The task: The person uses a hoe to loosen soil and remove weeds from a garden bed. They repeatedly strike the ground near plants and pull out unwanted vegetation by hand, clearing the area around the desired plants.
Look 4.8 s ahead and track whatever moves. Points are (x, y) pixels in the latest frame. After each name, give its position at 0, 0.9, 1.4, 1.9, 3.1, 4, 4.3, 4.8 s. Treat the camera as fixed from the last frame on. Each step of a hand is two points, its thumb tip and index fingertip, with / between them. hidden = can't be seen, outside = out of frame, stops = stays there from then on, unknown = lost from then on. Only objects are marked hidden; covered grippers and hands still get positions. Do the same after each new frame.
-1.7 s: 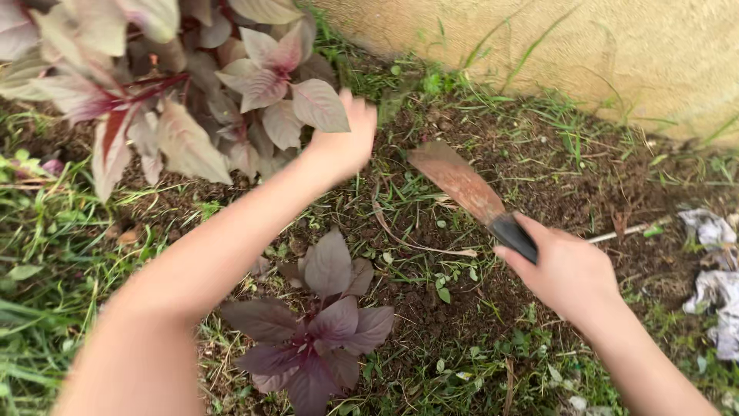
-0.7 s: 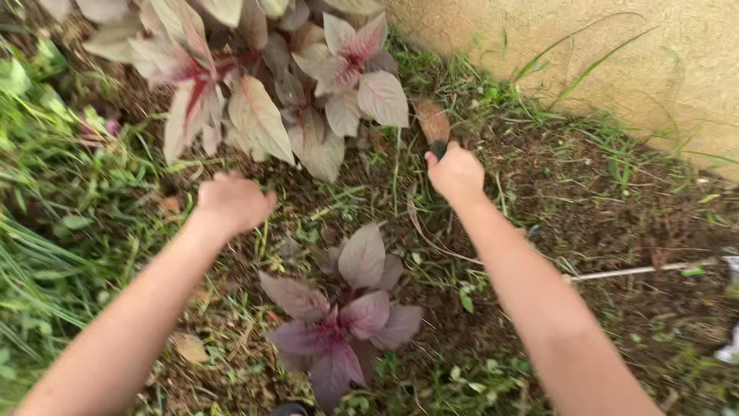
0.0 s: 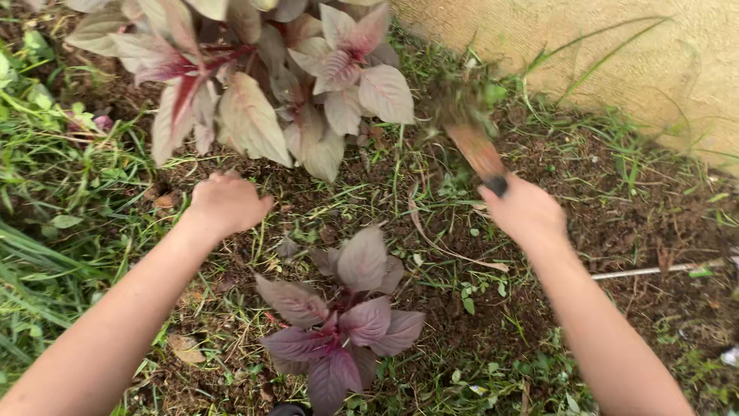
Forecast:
rusty machete with black handle: (480, 155) (494, 153) (473, 95) (498, 178) (650, 231) (556, 272) (586, 276) (490, 200)
left hand: (270, 199)/(243, 195) (302, 196)/(277, 197) (288, 198)/(259, 195) (301, 208)/(280, 199) (331, 206)/(311, 198) (369, 199)/(350, 186) (327, 197)/(309, 185) (327, 194)/(312, 185)
right hand: (486, 192)/(506, 190) (502, 177)/(519, 183) (472, 130)/(491, 141) (497, 213)/(518, 208) (669, 250)/(649, 248) (573, 293)/(568, 311) (604, 298)/(606, 295) (502, 238)/(517, 227)

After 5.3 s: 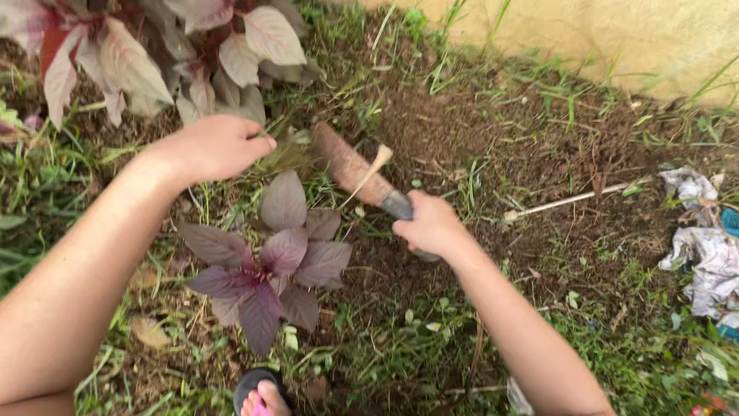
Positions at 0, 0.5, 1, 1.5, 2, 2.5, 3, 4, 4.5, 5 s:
rusty machete with black handle: (367, 185) (389, 158) outside (405, 84) (398, 81) (404, 44) (434, 58) (402, 91) (336, 104) (454, 79)
left hand: (267, 142)/(254, 141) (258, 147)/(249, 139) (255, 165)/(247, 168) (260, 161)/(253, 166) (231, 167)/(233, 181) (229, 165)/(212, 175) (228, 170)/(214, 183) (240, 173)/(219, 186) (246, 175)/(227, 187) (246, 181)/(229, 196)
right hand: (403, 221)/(411, 203) (394, 204)/(404, 179) (380, 3)/outside (420, 118)/(436, 117) (410, 116)/(420, 119) (411, 93)/(420, 82) (439, 111)/(440, 104) (433, 133)/(431, 125) (356, 136)/(361, 134) (434, 90)/(434, 92)

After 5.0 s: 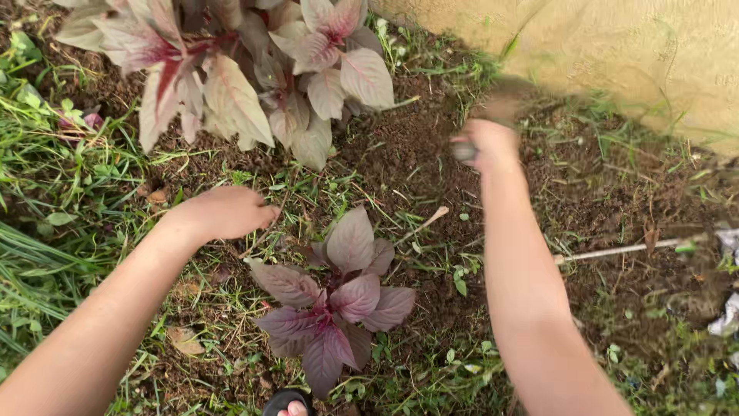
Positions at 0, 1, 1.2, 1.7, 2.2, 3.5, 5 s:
rusty machete with black handle: (491, 119) (613, 186) (692, 208) (608, 175) (594, 149) (479, 202) (537, 316)
left hand: (275, 208)/(253, 219) (288, 207)/(270, 213) (303, 200)/(284, 205) (307, 200)/(289, 206) (326, 195)/(304, 197) (321, 217)/(304, 220) unknown
right hand: (468, 128)/(467, 129) (594, 240)/(594, 239) (650, 216)/(653, 209) (580, 220)/(591, 202) (579, 183)/(581, 182) (488, 256)/(485, 240) (525, 379)/(530, 357)

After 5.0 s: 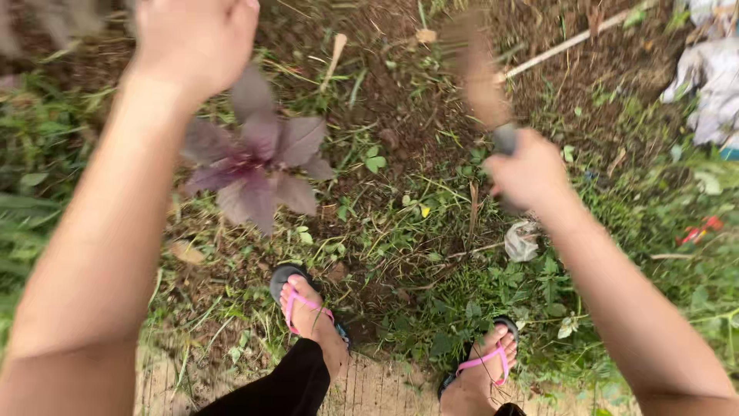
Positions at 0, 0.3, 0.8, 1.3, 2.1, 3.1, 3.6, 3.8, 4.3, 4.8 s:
rusty machete with black handle: (491, 104) (434, 131) (434, 184) (434, 229) (309, 298) (295, 273) (134, 193) (284, 102) (242, 116) (245, 102)
right hand: (485, 164)/(492, 148) (412, 182)/(418, 183) (414, 228)/(418, 225) (425, 240)/(427, 241) (337, 328)/(348, 319) (294, 294)/(314, 294) (155, 237)/(177, 218) (246, 127)/(251, 133) (234, 167)/(253, 166) (255, 165)/(268, 163)

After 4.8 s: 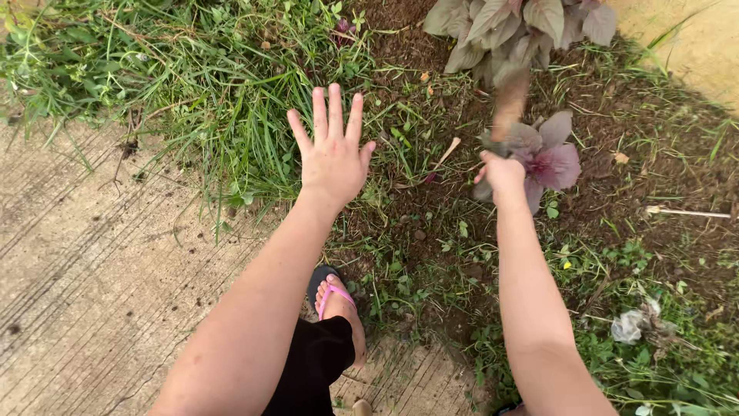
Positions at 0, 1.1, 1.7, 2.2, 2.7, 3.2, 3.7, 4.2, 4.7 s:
rusty machete with black handle: (505, 121) (401, 143) (358, 173) (394, 159) (398, 226) (428, 278) (425, 268) (431, 264) (431, 271)
left hand: (372, 145)/(356, 95) (324, 137)/(306, 89) (303, 133)/(280, 88) (301, 125)/(279, 81) (309, 138)/(295, 104) (320, 146)/(310, 142) (404, 142)/(401, 141) (405, 138)/(405, 137) (410, 142)/(410, 138)
right hand: (478, 157)/(480, 162) (405, 187)/(404, 179) (341, 181)/(343, 182) (395, 200)/(395, 187) (399, 257)/(400, 256) (439, 309)/(441, 310) (430, 306)/(431, 306) (434, 299)/(434, 298) (433, 304)/(433, 305)

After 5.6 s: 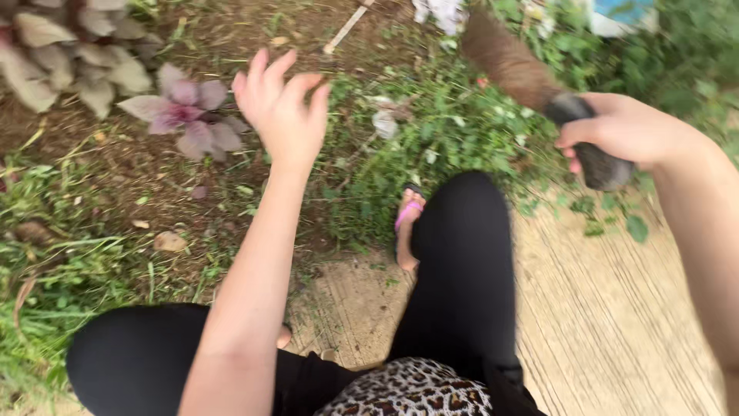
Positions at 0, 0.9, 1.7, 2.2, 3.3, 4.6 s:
rusty machete with black handle: (537, 90) (561, 288) (534, 278) (528, 271) (718, 198) (454, 157)
left hand: (326, 91)/(316, 87) (538, 238)/(535, 234) (584, 176)/(577, 179) (616, 139)/(596, 142) (110, 84)/(169, 63) (377, 38)/(368, 41)
right hand: (561, 144)/(556, 135) (558, 314)/(556, 314) (532, 312)/(534, 311) (534, 313)/(534, 308) (684, 261)/(680, 262) (460, 175)/(462, 176)

